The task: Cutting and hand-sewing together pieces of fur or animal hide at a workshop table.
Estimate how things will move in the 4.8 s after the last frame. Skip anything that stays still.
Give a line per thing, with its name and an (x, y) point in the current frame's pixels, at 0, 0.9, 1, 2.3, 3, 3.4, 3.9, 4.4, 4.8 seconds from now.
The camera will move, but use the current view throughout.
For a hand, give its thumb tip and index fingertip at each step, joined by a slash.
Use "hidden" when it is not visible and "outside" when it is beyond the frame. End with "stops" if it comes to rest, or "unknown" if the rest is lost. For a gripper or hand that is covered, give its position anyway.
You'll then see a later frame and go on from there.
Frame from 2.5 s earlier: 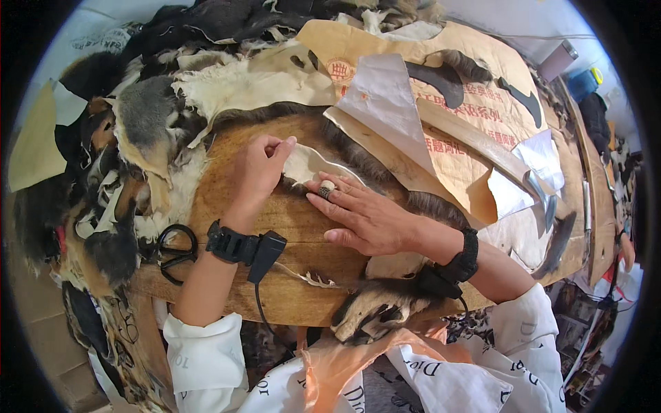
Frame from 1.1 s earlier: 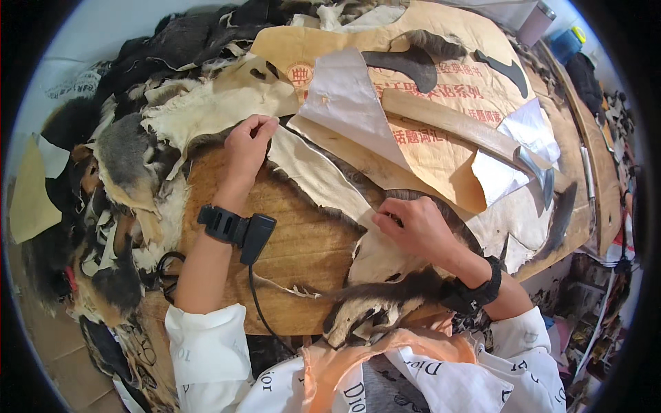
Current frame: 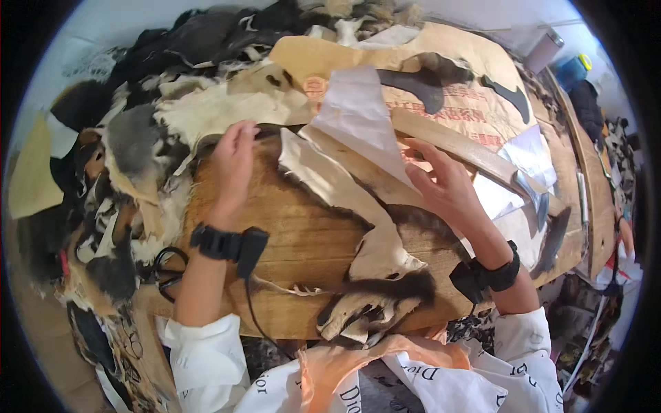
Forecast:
needle with white thread: hidden (583, 221) (579, 219) (576, 252) (525, 241) (491, 235) (490, 223) hidden hidden
left hand: (244, 129)/(249, 125) (362, 205)/(330, 189) (437, 218)/(379, 199) (513, 270)/(505, 277) (475, 284)/(471, 282) (476, 279)/(472, 282) (473, 282)/(472, 277) (476, 273)/(472, 264) (477, 273)/(471, 265)
right hand: (410, 170)/(411, 150) (587, 220)/(584, 218) (585, 217)/(583, 215) (590, 215)/(584, 214) (518, 224)/(512, 226) (499, 267)/(499, 262) (488, 259)/(490, 255) (500, 250)/(498, 251) (501, 238)/(495, 239)

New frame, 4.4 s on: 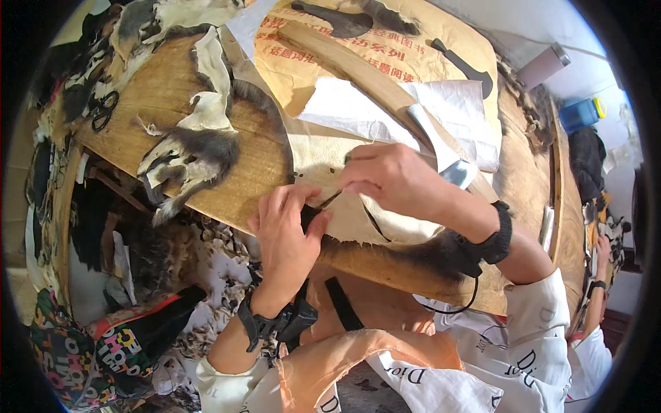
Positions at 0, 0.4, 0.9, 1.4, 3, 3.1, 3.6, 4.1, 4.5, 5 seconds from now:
needle with white thread: hidden hidden hidden hidden hidden hidden hidden hidden (359, 200) (583, 180)
small triangular pale hide patch: (351, 221) (351, 219) (348, 221) (349, 219) (340, 212) (340, 212) (330, 217) (336, 213) (340, 209) (345, 210)
left hand: (324, 215)/(315, 192) (324, 215)/(315, 194) (321, 215)/(312, 197) (323, 213)/(314, 195) (311, 209)/(311, 198) (311, 210)/(311, 200) (308, 209)/(310, 201) (309, 205)/(309, 194) (313, 207)/(319, 193) (319, 207)/(322, 191)
right hand: (357, 189)/(352, 186) (373, 184)/(359, 177) (347, 194)/(335, 189) (342, 204)/(343, 186) (337, 181)/(336, 176) (336, 182)/(335, 174) (328, 202)/(322, 173) (339, 213)/(335, 202) (391, 193)/(388, 199) (606, 193)/(606, 175)

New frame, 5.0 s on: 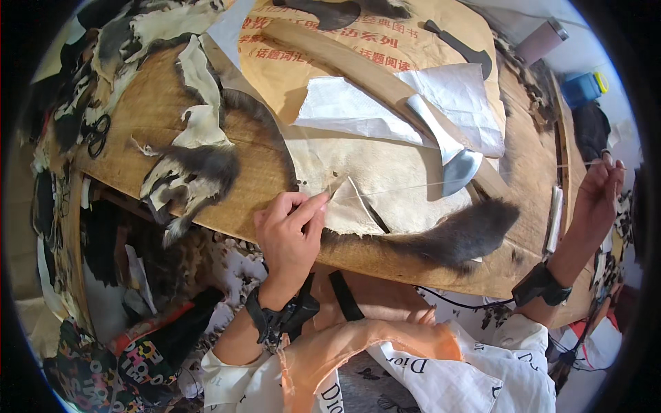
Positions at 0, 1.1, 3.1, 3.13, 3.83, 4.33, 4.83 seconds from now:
needle with white thread: (589, 163) (388, 251) (351, 243) (339, 247) (463, 279) (489, 253) (445, 238)
left hand: (322, 210)/(324, 195) (320, 213)/(323, 198) (322, 224)/(320, 216) (325, 233)/(325, 225) (326, 202)/(327, 190) (343, 211)/(341, 210) (337, 188)/(332, 189)
right hand: (612, 177)/(611, 158) (407, 281)/(405, 274) (379, 262)/(375, 263) (365, 250)/(361, 248) (479, 292)/(473, 279) (496, 271)/(492, 261) (371, 214)/(373, 209)

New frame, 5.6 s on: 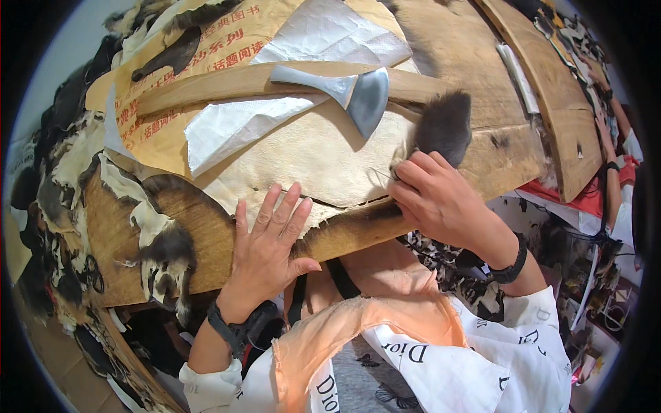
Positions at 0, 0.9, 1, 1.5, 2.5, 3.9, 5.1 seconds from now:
needle with white thread: (384, 178) (317, 194) (317, 196) (320, 196) (316, 189) (299, 188) (591, 189)
dark brown tapered fur piece: (442, 132) (457, 197) (463, 192) stops
small triangular pale hide patch: (316, 215) (313, 212) (311, 214) (299, 220) (303, 212) (295, 215) (304, 219)
left hand: (323, 265)/(306, 201) (330, 245)/(304, 187) (324, 242)/(302, 188) (303, 201)/(305, 189) unknown
right hand: (406, 207)/(401, 196) (330, 206)/(338, 198) (329, 204)/(337, 196) (330, 208)/(336, 199) (334, 187)/(333, 184) (324, 206)/(299, 189) unknown

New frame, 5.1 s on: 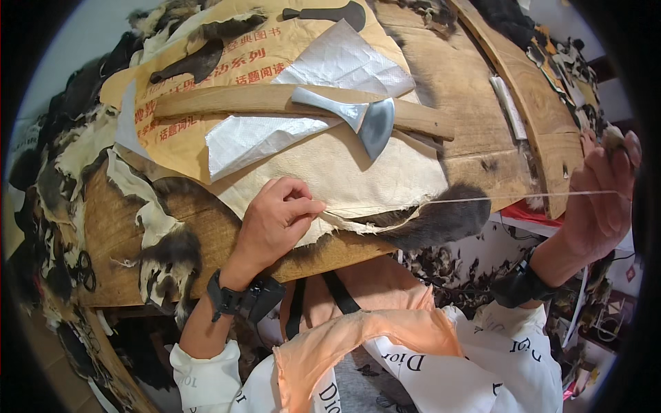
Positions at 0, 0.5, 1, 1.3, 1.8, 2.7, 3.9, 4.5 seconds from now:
needle with white thread: (568, 194) (343, 245) (350, 234) (407, 233) (403, 247) (361, 230) (440, 249) (510, 246)
small triangular pale hide patch: (315, 229) (323, 227) (331, 224) (327, 226) (323, 223) (312, 216) (313, 228) hidden
left hand: (310, 215)/(319, 207) (335, 228)/(339, 214) (317, 210)/(319, 199) (314, 202)/(311, 202) (331, 216)/(330, 216) (348, 264)/(351, 240) (307, 208)/(304, 207) (330, 221)/(330, 218)

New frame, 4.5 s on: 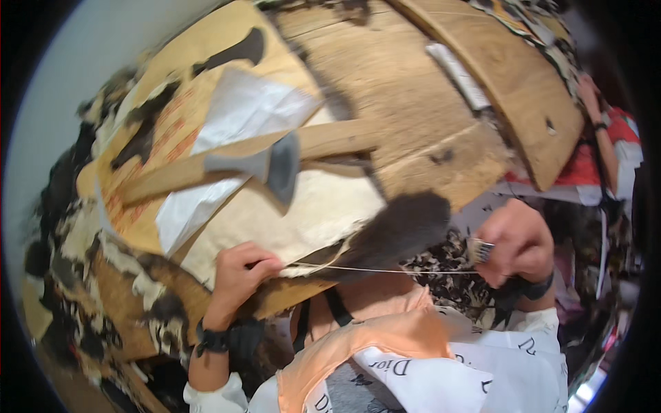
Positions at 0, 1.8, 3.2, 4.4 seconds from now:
dark brown tapered fur piece: (401, 229) (401, 229) (393, 240) (339, 296)
small triangular pale hide patch: hidden (260, 271) (261, 280) (242, 297)
silver fan-bladed leather knife: (264, 165) (242, 117) (239, 240) (220, 267)
long wooden straightedge: (243, 157) (161, 124) (215, 219) (215, 219)
yellow paper sack sheet with red print and white lining: (191, 134) (203, 136) (247, 141) (247, 141)
left hand: (274, 265)/(275, 262) (187, 229)/(179, 219) (311, 291)/(297, 273) (264, 321)/(258, 317)
right hand: (498, 277)/(497, 282) (271, 119)/(239, 100) (251, 270)/(242, 274) (238, 284)/(233, 285)

